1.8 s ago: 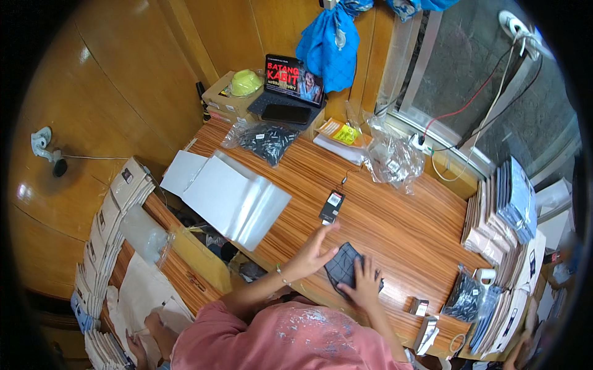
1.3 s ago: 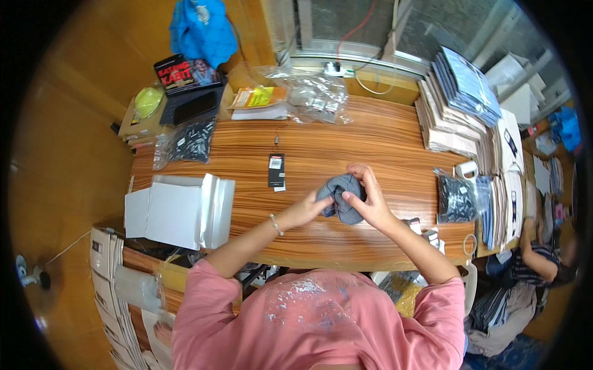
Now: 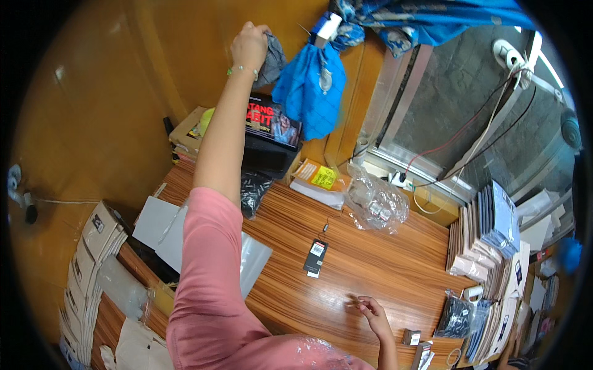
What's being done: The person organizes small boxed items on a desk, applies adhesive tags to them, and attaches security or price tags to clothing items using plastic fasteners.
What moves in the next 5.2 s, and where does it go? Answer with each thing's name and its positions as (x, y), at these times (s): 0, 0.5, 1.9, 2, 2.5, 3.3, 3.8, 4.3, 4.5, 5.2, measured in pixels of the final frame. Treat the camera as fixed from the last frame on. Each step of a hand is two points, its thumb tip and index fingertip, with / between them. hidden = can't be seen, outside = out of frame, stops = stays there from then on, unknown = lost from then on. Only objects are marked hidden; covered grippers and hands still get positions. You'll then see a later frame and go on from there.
gray cloth: (270, 60) (282, 55) (282, 56) (282, 56) (282, 56) hidden hidden hidden hidden hidden
clear plastic bag of tag stacks: (375, 201) (375, 201) (375, 201) (382, 201) (374, 209) (377, 207) (382, 218) (379, 212) (382, 215) (379, 220)
left hand: (263, 34)/(269, 32) (297, 8)/(304, 10) (357, 199)/(354, 200) (372, 194)/(367, 201) (364, 181)/(355, 198) (394, 269)/(388, 270) (342, 289)/(337, 294) (378, 232)/(366, 206) (381, 245)/(369, 219) (280, 267)/(268, 251)
right hand: (360, 307)/(359, 300) (363, 319)/(364, 310) (374, 294)/(379, 282) (385, 268)/(398, 252) (399, 215)/(397, 209) (366, 192)/(365, 183) (387, 221)/(382, 196) (369, 202)/(370, 186) (381, 207)/(373, 191) (377, 213)/(374, 187)

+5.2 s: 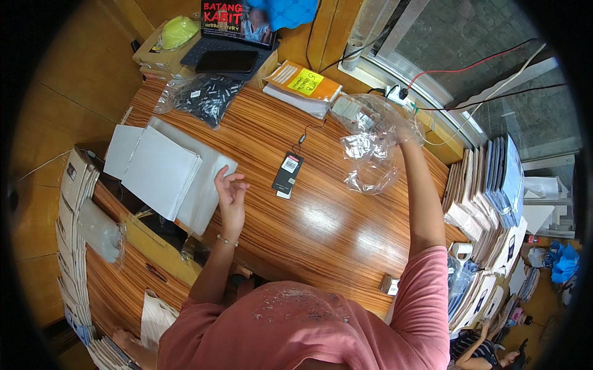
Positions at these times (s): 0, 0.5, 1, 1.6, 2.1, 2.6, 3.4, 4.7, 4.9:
clear plastic bag of tag stacks: (371, 139) (376, 141) (375, 143) (370, 112) stops
small stack of barcode tags: (390, 285) (390, 285) (390, 285) (390, 285) (390, 285) (390, 285) (360, 272) (334, 275) (333, 278)
long stack of black and white tags: (399, 309) (399, 309) (399, 309) (399, 309) (399, 309) (398, 309) (391, 276) (391, 281) (391, 281)
white paper wrapper: (401, 316) (401, 316) (401, 316) (401, 316) (401, 316) (402, 319) (392, 284) stops
left hand: (243, 185)/(229, 166) (275, 191)/(275, 177) (355, 129)/(360, 100) (333, 98)/(330, 85) (296, 185)/(301, 167) (325, 229)/(325, 200) (356, 280)/(369, 257) (339, 275)/(338, 266) (338, 275)/(337, 268)
right hand: (369, 130)/(369, 99) (373, 138)/(375, 109) (385, 145)/(377, 116) (318, 235)/(332, 222) (328, 252)/(349, 233) (394, 318)/(413, 319) (380, 285)/(401, 277) (335, 281)/(345, 278) (335, 284)/(342, 282)

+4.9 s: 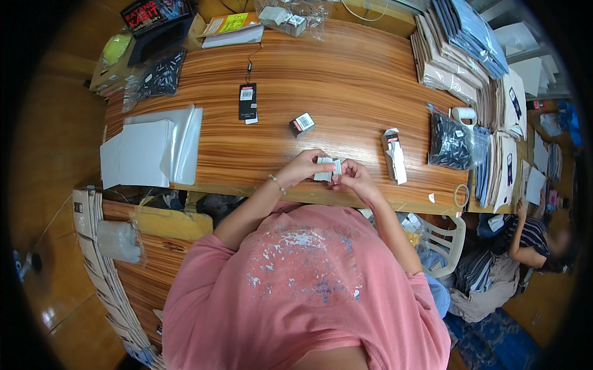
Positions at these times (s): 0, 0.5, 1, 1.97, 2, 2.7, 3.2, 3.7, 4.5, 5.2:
small stack of barcode tags: (328, 169) (329, 169) (328, 182) (338, 161) (338, 161) (338, 161) (338, 161) (338, 162) (339, 163) (325, 167)
thin stack of barcode tags: hidden hidden hidden (301, 175) (298, 176) (229, 146) (290, 143) (296, 154) (235, 145) (223, 145)
left hand: (334, 166)/(333, 162) (334, 163)/(332, 161) (332, 185)/(331, 178) (296, 159)/(311, 159) (293, 159)/(307, 158) (236, 146)/(232, 137) (295, 147)/(297, 124) (303, 156)/(311, 140) (238, 139)/(236, 129) (315, 176)/(321, 174)
right hand: (335, 177)/(341, 173) (341, 180)/(342, 179) (346, 194)/(350, 188) (301, 186)/(313, 166) (298, 186)/(309, 166) (328, 161)/(332, 157) (296, 154)/(305, 147) (317, 172)/(328, 168) (335, 168)/(349, 156) (324, 175)/(335, 158)

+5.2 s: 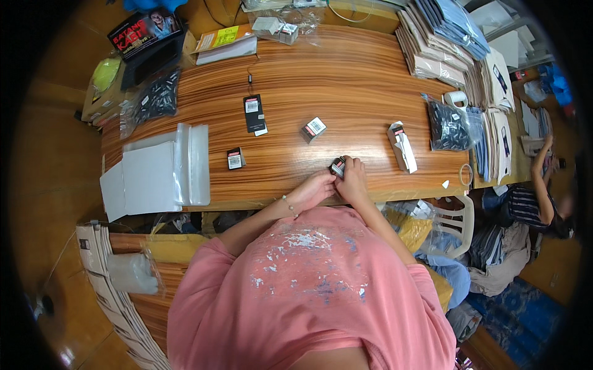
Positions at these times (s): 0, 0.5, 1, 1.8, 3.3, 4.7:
small stack of barcode tags: (339, 167) (337, 170) (339, 170) (315, 164) (320, 176) (340, 162)
left hand: (332, 177)/(337, 175) (328, 177)/(335, 175) (323, 179)/(331, 173) (313, 156)/(316, 137) (308, 173)/(323, 167) (401, 135)/(394, 135)
right hand: (338, 176)/(346, 158) (335, 178)/(344, 161) (338, 174)/(344, 157) (317, 164)/(326, 136) (317, 191)/(320, 159) (409, 149)/(401, 143)

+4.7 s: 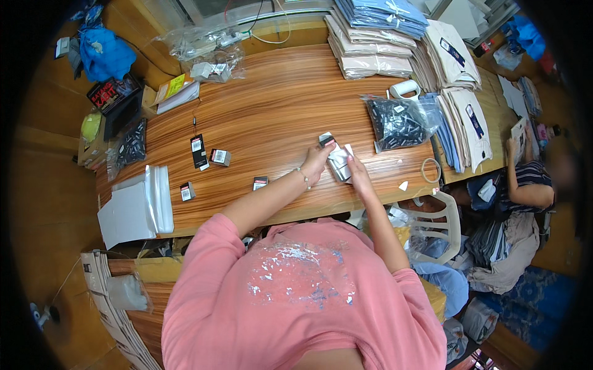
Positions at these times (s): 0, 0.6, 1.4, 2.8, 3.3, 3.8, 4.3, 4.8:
long stack of black and white tags: (335, 156) (320, 151) (305, 175) (298, 179) stops
white paper wrapper: (341, 162) (357, 160) (318, 164) (320, 162) (300, 164) (281, 167) (247, 196) (262, 187)
small white paper scrap: (403, 186) (403, 186) (403, 186) (403, 186) (403, 186) (402, 184) (369, 184) (319, 185)
left hand: (335, 144)/(334, 145) (312, 137)/(314, 135) (302, 163)/(305, 150) (325, 171)/(326, 144) (330, 157)/(350, 164) (275, 145)/(284, 155) (258, 176)/(264, 180) (282, 181)/(285, 181)
right hand: (349, 156)/(343, 152) (360, 156)/(348, 154) (306, 178)/(311, 168) (334, 158)/(329, 155) (329, 163)/(328, 156) (402, 183)/(405, 182) (405, 185)/(407, 186) (344, 166)/(345, 166)

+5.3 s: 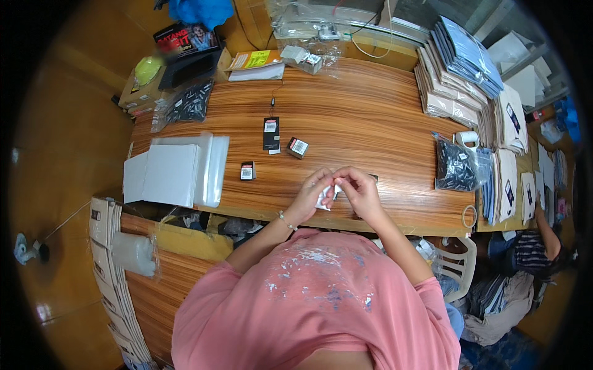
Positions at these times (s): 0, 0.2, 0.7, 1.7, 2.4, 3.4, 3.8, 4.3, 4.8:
white paper wrapper: (325, 197) (320, 191) (250, 144) hidden hidden (403, 250) (382, 237) (369, 238) hidden
left hand: (330, 176)/(332, 180) (321, 171)/(323, 175) (264, 142)/(261, 141) (329, 137)/(325, 110) (438, 243)/(440, 236) (407, 254)/(398, 254) (388, 241)/(374, 244) (377, 241)/(363, 242) (364, 242)/(357, 240)
right hand: (337, 181)/(336, 179) (328, 176)/(326, 173) (340, 173)/(341, 171) (376, 247)/(379, 243) (453, 269)/(445, 245) (430, 284)/(430, 283) (415, 267)/(416, 268) (403, 273)/(418, 264) (406, 274)/(423, 268)

